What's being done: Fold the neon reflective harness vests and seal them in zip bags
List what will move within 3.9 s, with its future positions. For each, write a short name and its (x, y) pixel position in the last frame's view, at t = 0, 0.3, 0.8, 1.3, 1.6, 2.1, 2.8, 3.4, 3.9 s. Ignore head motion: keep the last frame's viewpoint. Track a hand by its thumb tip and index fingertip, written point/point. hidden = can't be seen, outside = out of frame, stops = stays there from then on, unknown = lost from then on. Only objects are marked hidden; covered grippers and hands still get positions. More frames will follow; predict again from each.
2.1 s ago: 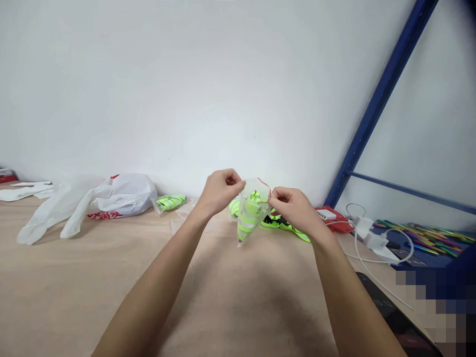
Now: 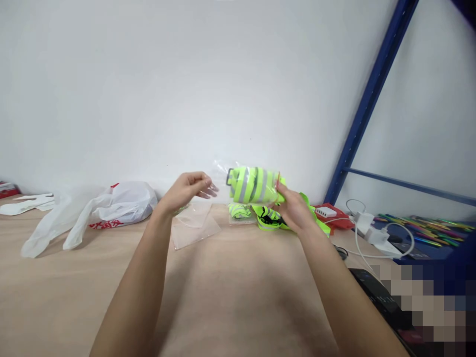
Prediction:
neon reflective harness vest: (255, 185) (285, 186) (273, 198) (270, 201) (264, 200) (259, 201) (252, 207) (232, 243) (221, 230)
clear zip bag: (244, 184) (220, 176) (209, 217) (211, 218) (215, 217) hidden hidden hidden hidden
left hand: (216, 181)/(213, 189) (197, 175)/(193, 180) (200, 197)/(194, 193) (221, 235)/(208, 237) (221, 222)/(207, 229) (262, 208)/(244, 181) (235, 190)/(243, 189) (221, 163)/(218, 172) (214, 153)/(212, 155)
right hand: (274, 181)/(268, 187) (301, 174)/(295, 176) (287, 179)/(282, 182) (281, 179)/(277, 183) (277, 181)/(273, 184) (268, 183)/(261, 186) (268, 191)/(263, 179) (259, 200)/(258, 193) (237, 258)/(237, 263)

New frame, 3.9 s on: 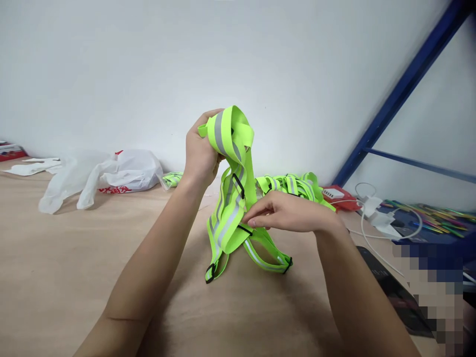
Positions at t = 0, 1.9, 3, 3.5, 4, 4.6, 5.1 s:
neon reflective harness vest: (234, 198) (221, 177) (258, 181) (253, 182) (288, 181) (305, 192) (313, 180)
left hand: (232, 111)/(227, 116) (209, 101)/(199, 98) (250, 155)/(253, 167) (243, 158)/(237, 165) (261, 136)/(260, 141) (257, 146)/(273, 147) (249, 188)/(250, 182)
right hand: (249, 227)/(248, 231) (240, 230)/(227, 219) (272, 173)/(268, 166) (272, 173)/(267, 163) (277, 157)/(271, 152) (283, 164)/(280, 149) (285, 184)/(294, 172)

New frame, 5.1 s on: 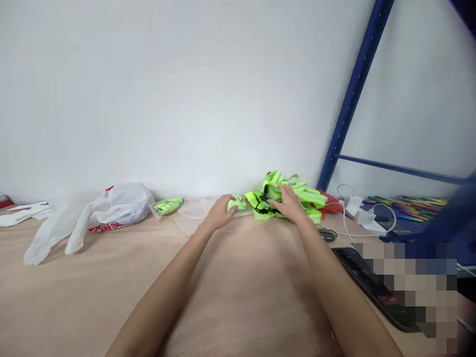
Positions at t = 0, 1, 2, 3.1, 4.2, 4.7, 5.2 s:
neon reflective harness vest: (289, 192) (303, 198) stops
neon reflective harness vest: (239, 203) (234, 200) (250, 221) (237, 219) (222, 224) (232, 221) (236, 168)
clear zip bag: (238, 205) (232, 198) (250, 212) (237, 214) (224, 224) (234, 222) (248, 170)
left hand: (236, 206)/(237, 200) (233, 180)/(233, 185) (264, 192)/(255, 200) (237, 182)/(229, 177) (234, 197)/(233, 191) (241, 194)/(240, 193) (211, 163)/(206, 154)
right hand: (270, 197)/(275, 185) (266, 184)/(264, 186) (249, 182)/(255, 198) (254, 187)/(262, 196) (236, 223)/(231, 218) (246, 222)/(239, 224) (256, 175)/(249, 170)

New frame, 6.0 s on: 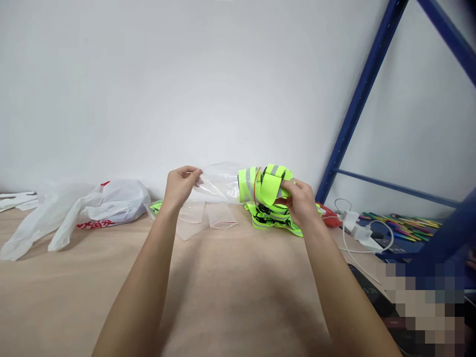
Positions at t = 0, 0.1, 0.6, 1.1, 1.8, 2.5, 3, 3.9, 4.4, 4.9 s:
neon reflective harness vest: (265, 185) (263, 187) (289, 185) (287, 192) (250, 198) (258, 197) (259, 205) (241, 191) (232, 189) (242, 190)
clear zip bag: (227, 182) (223, 185) (205, 202) (227, 215) stops
left hand: (203, 170)/(201, 175) (200, 170)/(199, 174) (191, 182)/(188, 186) (209, 190)/(207, 182) (253, 189)/(247, 177) (251, 188)/(247, 173) (257, 200)/(259, 186) (235, 174)/(233, 178) (227, 171)/(222, 181) (224, 165)/(231, 172)
right hand: (277, 181)/(272, 181) (274, 182)/(270, 183) (304, 177)/(303, 183) (303, 175)/(294, 181) (276, 181)/(271, 166) (270, 182)/(274, 175) (286, 169)/(271, 183) (251, 209)/(247, 191) (247, 199)/(241, 197) (260, 200)/(250, 177)

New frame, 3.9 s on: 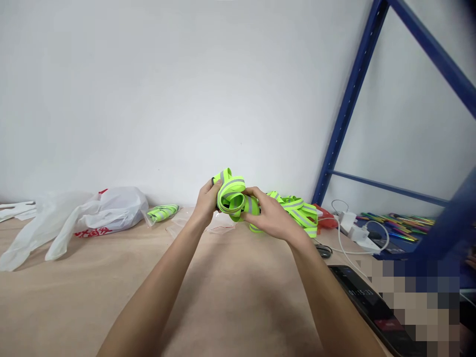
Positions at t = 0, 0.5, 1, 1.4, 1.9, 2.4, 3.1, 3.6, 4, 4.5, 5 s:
neon reflective harness vest: (234, 195) (225, 193) (235, 194) (251, 208) (253, 218) (252, 225) (249, 237) (225, 216) (227, 217) (236, 209) (242, 206)
left hand: (227, 179)/(226, 183) (220, 177)/(216, 186) (216, 171)/(225, 177) (259, 242)/(251, 183) (219, 202)/(231, 188) (241, 232)/(245, 185) (257, 231)/(261, 213) (241, 187)/(234, 181) (241, 183)/(236, 181) (238, 190)/(243, 180) (243, 198)/(247, 177)
right hand: (243, 213)/(239, 195) (239, 203)/(234, 201) (253, 203)/(243, 182) (266, 192)/(254, 186) (285, 187)/(276, 183) (283, 186)/(275, 182) (272, 187)/(270, 184) (248, 194)/(249, 199) (247, 193)/(242, 194) (249, 192)/(246, 188) (247, 199)/(246, 188)

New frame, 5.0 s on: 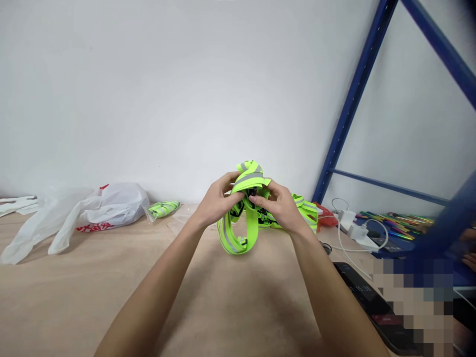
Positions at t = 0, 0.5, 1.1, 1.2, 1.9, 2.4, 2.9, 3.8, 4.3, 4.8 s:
neon reflective harness vest: (244, 202) (246, 196) (245, 197) (238, 199) (235, 228) (230, 241) (246, 223) (279, 151) (278, 199) (277, 203)
zip bag with folded neon vest: (163, 209) (163, 209) (163, 209) (163, 209) (163, 209) (163, 209) (163, 209) (163, 209) (161, 209) (160, 180)
left hand: (246, 195)/(250, 174) (248, 195)/(244, 170) (240, 183)/(237, 171) (228, 176)/(230, 170) (221, 174)/(229, 191) (241, 184)/(238, 188) (239, 193)/(261, 185) (205, 187)/(204, 185) (159, 213)/(153, 216) (164, 183)/(163, 185)
right hand: (250, 195)/(249, 185) (246, 200)/(240, 184) (242, 201)/(237, 183) (240, 204)/(234, 182) (257, 193)/(255, 169) (236, 204)/(236, 195) (264, 180)/(258, 179) (278, 134)/(288, 133) (260, 194)/(265, 187) (245, 187)/(245, 185)

